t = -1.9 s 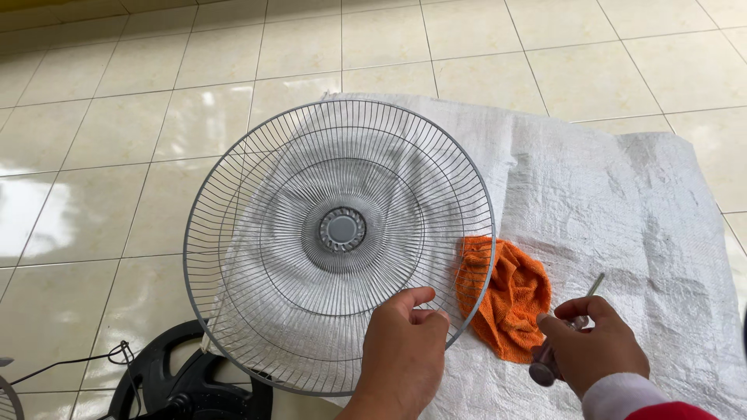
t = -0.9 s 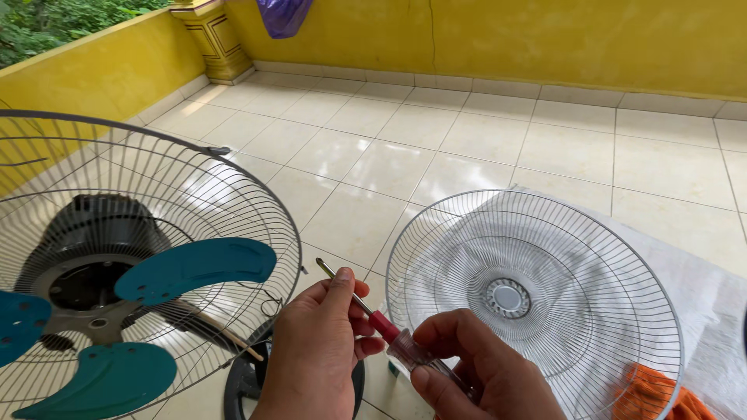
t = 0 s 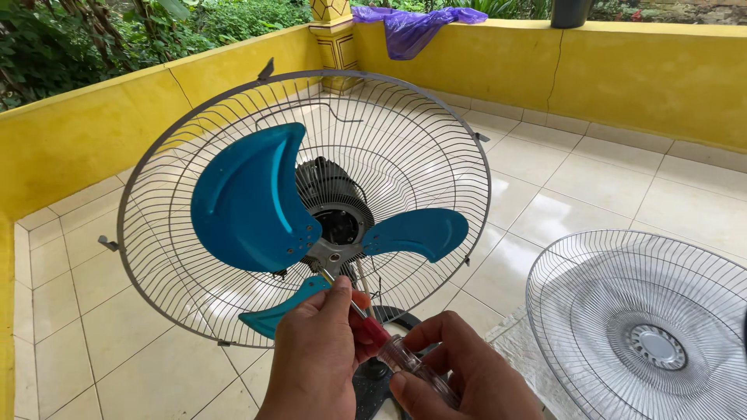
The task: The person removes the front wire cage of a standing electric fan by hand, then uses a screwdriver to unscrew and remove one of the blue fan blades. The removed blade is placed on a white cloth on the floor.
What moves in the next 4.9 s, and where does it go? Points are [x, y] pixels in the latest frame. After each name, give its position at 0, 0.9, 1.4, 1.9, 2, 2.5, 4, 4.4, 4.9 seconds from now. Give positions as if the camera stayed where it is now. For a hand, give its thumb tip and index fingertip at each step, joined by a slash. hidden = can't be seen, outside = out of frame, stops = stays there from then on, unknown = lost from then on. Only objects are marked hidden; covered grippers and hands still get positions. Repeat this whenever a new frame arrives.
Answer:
screwdriver with clear and red handle: [378, 334] [358, 283] [335, 277] [326, 276] [327, 276] [329, 277] [332, 276] stops
blue fan blade: [251, 201] [251, 201] [267, 185] [279, 172] [277, 172] [284, 170] [288, 175] [285, 178] [285, 180]
left hand: [338, 275]/[365, 300] [292, 239]/[295, 253] [298, 242]/[303, 237] [300, 236]/[306, 233] [299, 237]/[305, 234] [293, 232]/[299, 233] [296, 232]/[304, 227] [297, 235]/[306, 232] [298, 238]/[307, 233]
right hand: [403, 373]/[418, 349] [376, 287]/[371, 290] [343, 285]/[342, 283] [332, 294]/[335, 280] [334, 299]/[339, 280] [339, 295]/[343, 305] [335, 292]/[353, 295] [343, 311]/[359, 302] [351, 296]/[357, 300]

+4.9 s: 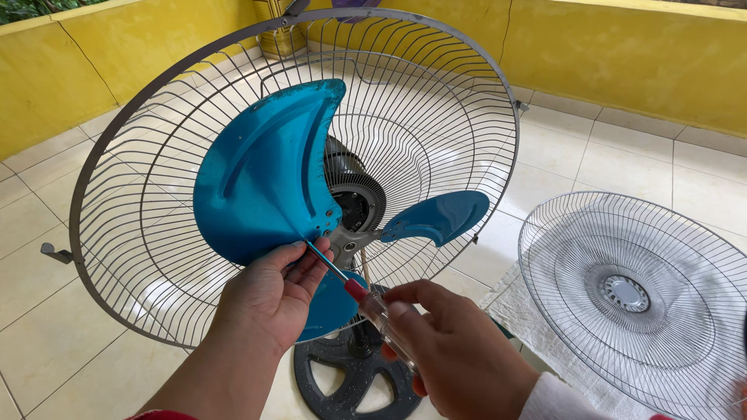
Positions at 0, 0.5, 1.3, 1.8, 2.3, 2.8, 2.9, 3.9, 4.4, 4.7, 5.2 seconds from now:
right hand: [389, 315]/[385, 314] [379, 316]/[376, 329] [382, 328]/[393, 330] [387, 319]/[393, 324] [384, 318]/[380, 342] [381, 324]/[379, 340] [373, 349]/[379, 332] [371, 341]/[387, 330] [381, 337]/[386, 338] [378, 351]/[390, 332] [382, 340]/[389, 325]

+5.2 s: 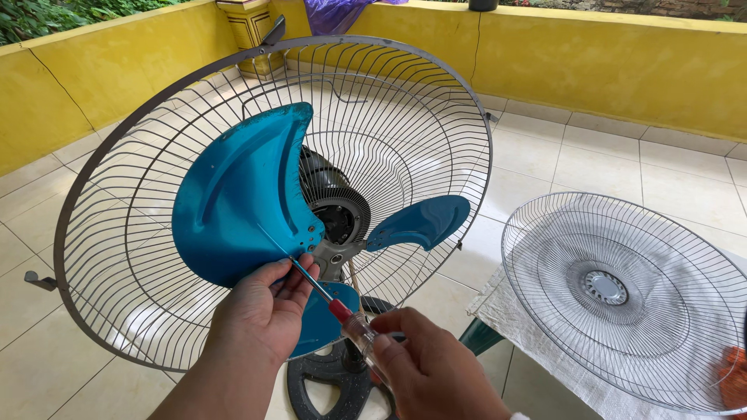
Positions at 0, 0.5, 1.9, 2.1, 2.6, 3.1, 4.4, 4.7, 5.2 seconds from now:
screwdriver with clear and red handle: [344, 315] [346, 315] [360, 303] stops
blue fan blade: [245, 198] [240, 201] [236, 199] [236, 201] [226, 203] [227, 202] [241, 198] stops
left hand: [285, 264]/[291, 259] [283, 261]/[289, 260] [280, 276]/[278, 276] [287, 289]/[277, 274] [291, 256]/[289, 260] [291, 258]/[299, 257] [295, 257]/[307, 253] stops
right hand: [372, 351]/[378, 336] [375, 364]/[376, 321] [389, 342]/[390, 321] [385, 337]/[386, 316] [376, 340]/[380, 311] [380, 327]/[364, 343] [375, 330]/[383, 319] [373, 358]/[377, 323] [377, 336]/[383, 326]

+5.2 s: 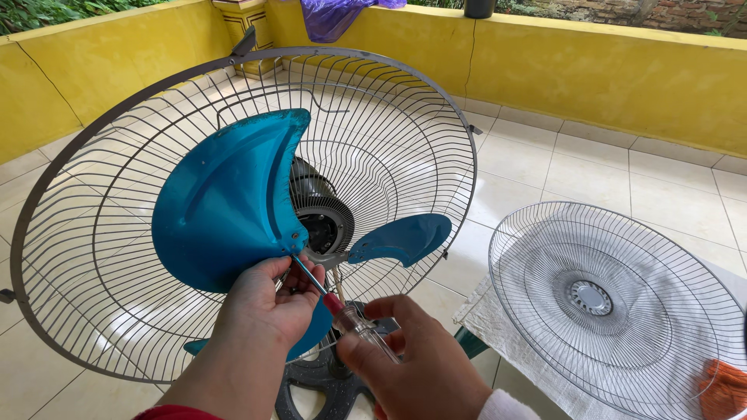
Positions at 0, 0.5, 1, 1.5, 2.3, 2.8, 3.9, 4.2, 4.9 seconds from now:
blue fan blade: [228, 203] [227, 202] [226, 203] [222, 206] [214, 210] [196, 213] [187, 218] [188, 217] [197, 215]
left hand: [284, 259]/[295, 257] [287, 256]/[294, 256] [288, 255]/[295, 255] [287, 257]/[296, 257] [282, 262]/[292, 264] [277, 261]/[287, 263] [268, 267]/[287, 267] [268, 266]/[288, 267] [280, 269]/[288, 264]
right hand: [359, 345]/[367, 334] [358, 335]/[359, 342] [360, 343]/[359, 336] [363, 352]/[367, 330] [359, 360]/[366, 346] [363, 365]/[362, 329] [358, 368]/[354, 320] [350, 354]/[351, 318] [359, 362]/[358, 323]

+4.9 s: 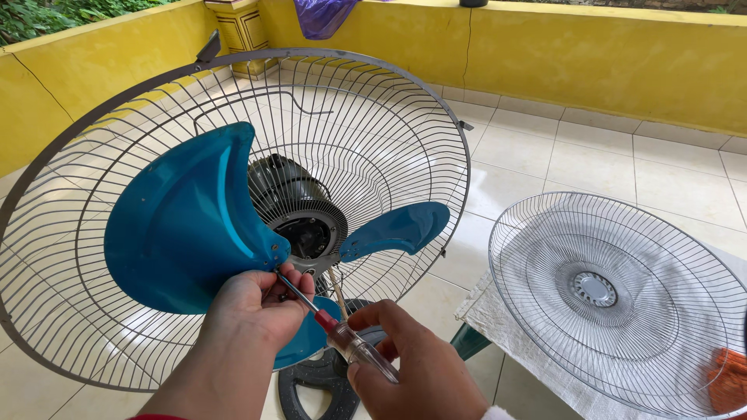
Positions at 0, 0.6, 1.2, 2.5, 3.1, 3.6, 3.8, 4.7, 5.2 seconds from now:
screwdriver with clear and red handle: [333, 327] [337, 339] [344, 299] [330, 295] [328, 304] [330, 294] [321, 298] [326, 307] [323, 306]
blue fan blade: [189, 223] [205, 213] [208, 218] [194, 224] [184, 233] [192, 230] [165, 274] [170, 269] [171, 268]
left hand: [276, 275]/[285, 269] [272, 282]/[280, 274] [284, 287]/[292, 281] [270, 280]/[284, 275] [271, 283]/[282, 278] [276, 285]/[290, 281] [293, 275]/[298, 269] [267, 262]/[293, 258] [269, 260]/[293, 257]
right hand: [357, 371]/[356, 330] [374, 382]/[365, 343] [371, 335]/[369, 308] [348, 326]/[359, 310] [351, 354]/[354, 308] [355, 315]/[363, 321] [346, 325]/[355, 313] [360, 350]/[363, 325] [344, 349]/[352, 315]

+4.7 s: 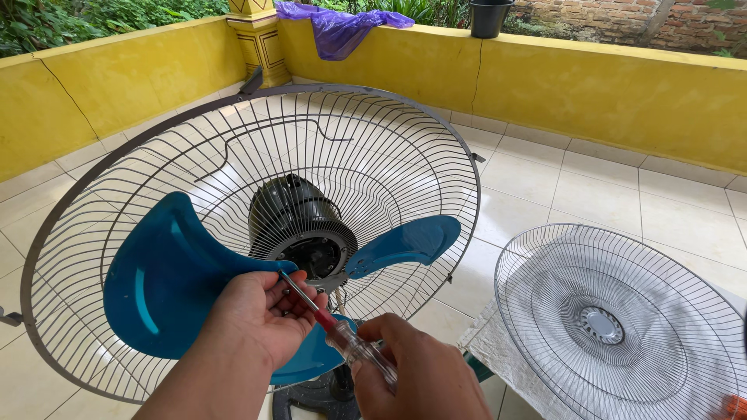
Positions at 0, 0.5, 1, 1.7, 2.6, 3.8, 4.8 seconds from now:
blue fan blade: [181, 280] [182, 279] [176, 279] [175, 310] [292, 314] [275, 321] [284, 322]
left hand: [276, 278]/[302, 274] [278, 276]/[302, 274] [275, 277]/[301, 271] [271, 270]/[301, 270] [266, 270]/[299, 279] [284, 248]/[285, 267] [281, 254]/[286, 267]
right hand: [366, 373]/[369, 347] [351, 371]/[359, 336] [352, 372]/[359, 335] [355, 383]/[363, 342] [364, 378]/[371, 350] [347, 374]/[368, 352] [358, 368]/[374, 348]

